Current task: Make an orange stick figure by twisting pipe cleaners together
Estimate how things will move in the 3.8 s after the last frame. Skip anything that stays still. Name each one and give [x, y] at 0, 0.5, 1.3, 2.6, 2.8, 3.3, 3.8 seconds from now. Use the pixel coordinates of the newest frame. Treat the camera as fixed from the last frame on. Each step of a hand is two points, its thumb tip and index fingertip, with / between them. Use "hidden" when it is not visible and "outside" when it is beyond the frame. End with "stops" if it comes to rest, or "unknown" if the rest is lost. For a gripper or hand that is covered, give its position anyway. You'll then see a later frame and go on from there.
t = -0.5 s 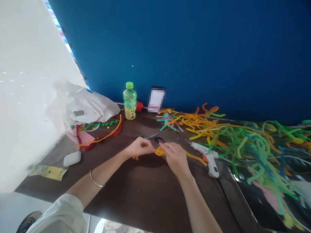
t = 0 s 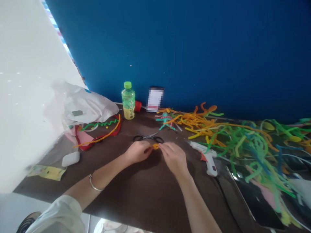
orange pipe cleaner figure: [155, 147] [152, 140] [148, 134] [154, 152] [154, 147] [153, 143] [151, 137]
left hand: [151, 149]/[151, 150] [149, 142]/[149, 144] [145, 134]/[143, 138] [151, 152]/[149, 153] [149, 148]/[149, 150] [149, 145]/[147, 146] [147, 139]/[146, 140]
right hand: [162, 148]/[158, 145] [159, 148]/[154, 144] [156, 149]/[151, 144] [164, 147]/[161, 144] [163, 146]/[161, 145] [160, 147]/[158, 147] [159, 148]/[156, 146]

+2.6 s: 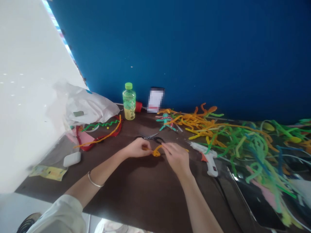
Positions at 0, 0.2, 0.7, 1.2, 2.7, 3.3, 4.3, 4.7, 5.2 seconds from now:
orange pipe cleaner figure: [155, 153] [154, 147] [153, 143] [152, 137] [152, 143] [155, 150] [153, 140] [155, 142] [154, 140]
left hand: [152, 152]/[150, 154] [150, 149]/[149, 151] [150, 146]/[148, 147] [148, 139]/[147, 141] [150, 141]/[144, 143] [152, 149]/[150, 150] [149, 147]/[151, 145] [149, 149]/[153, 148] [149, 145]/[151, 143]

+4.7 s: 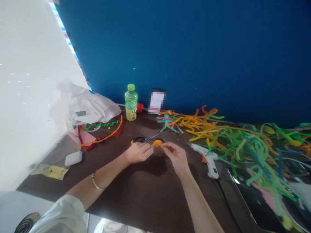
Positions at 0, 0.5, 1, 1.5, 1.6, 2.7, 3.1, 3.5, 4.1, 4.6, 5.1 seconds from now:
left hand: [150, 150]/[154, 149] [150, 146]/[152, 144] [151, 151]/[154, 150] [151, 152]/[153, 152] [150, 152]/[154, 151] [153, 142]/[154, 140] [155, 143]/[157, 139] [157, 144]/[160, 138] [155, 143]/[159, 139] [154, 144]/[160, 142] [154, 147]/[160, 146]

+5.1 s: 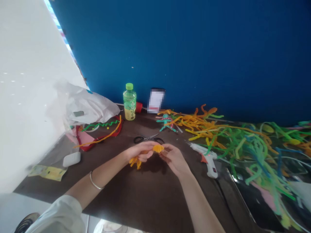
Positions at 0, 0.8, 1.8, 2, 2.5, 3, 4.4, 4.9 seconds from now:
right hand: [161, 150]/[162, 147] [161, 148]/[162, 146] [162, 147]/[163, 145] [161, 146]/[162, 146] [161, 146]/[162, 146] [160, 148]/[161, 146] [161, 145]/[161, 145] [161, 147]/[158, 142]

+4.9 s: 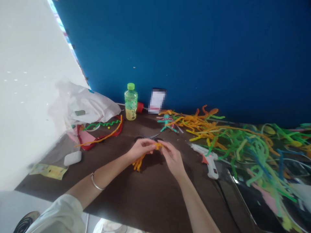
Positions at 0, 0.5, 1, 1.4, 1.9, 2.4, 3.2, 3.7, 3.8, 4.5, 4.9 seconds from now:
orange pipe cleaner figure: [156, 146] [156, 145] [156, 148] [156, 146] [156, 145] [155, 147] [156, 145] [155, 146] [155, 144] [156, 147] [159, 155]
left hand: [156, 146]/[157, 144] [155, 145]/[156, 144] [156, 146]/[156, 146] [154, 144]/[156, 144] [155, 145]/[156, 143] [155, 145]/[155, 145] [155, 148]/[157, 142] [156, 149]/[158, 143] [156, 148]/[157, 142] [155, 148]/[157, 146] [157, 156]/[161, 154]
right hand: [162, 147]/[159, 142] [159, 148]/[159, 144] [158, 149]/[158, 146] [159, 149]/[159, 145] [160, 150]/[158, 148] [160, 151]/[157, 150] [161, 149]/[160, 149] [160, 149]/[160, 149] [161, 148]/[161, 148] stops

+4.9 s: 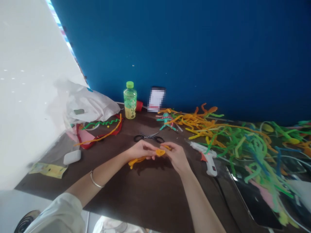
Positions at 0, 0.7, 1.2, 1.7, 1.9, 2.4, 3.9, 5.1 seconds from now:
orange pipe cleaner figure: [158, 153] [157, 148] [155, 144] [155, 144] [155, 143] [156, 145] [160, 152] [156, 144]
left hand: [156, 154]/[160, 152] [156, 151]/[158, 148] [152, 147]/[156, 140] [156, 147]/[157, 141] [155, 146]/[157, 140] [156, 148]/[156, 142] [159, 153]/[161, 150] [155, 147]/[159, 142]

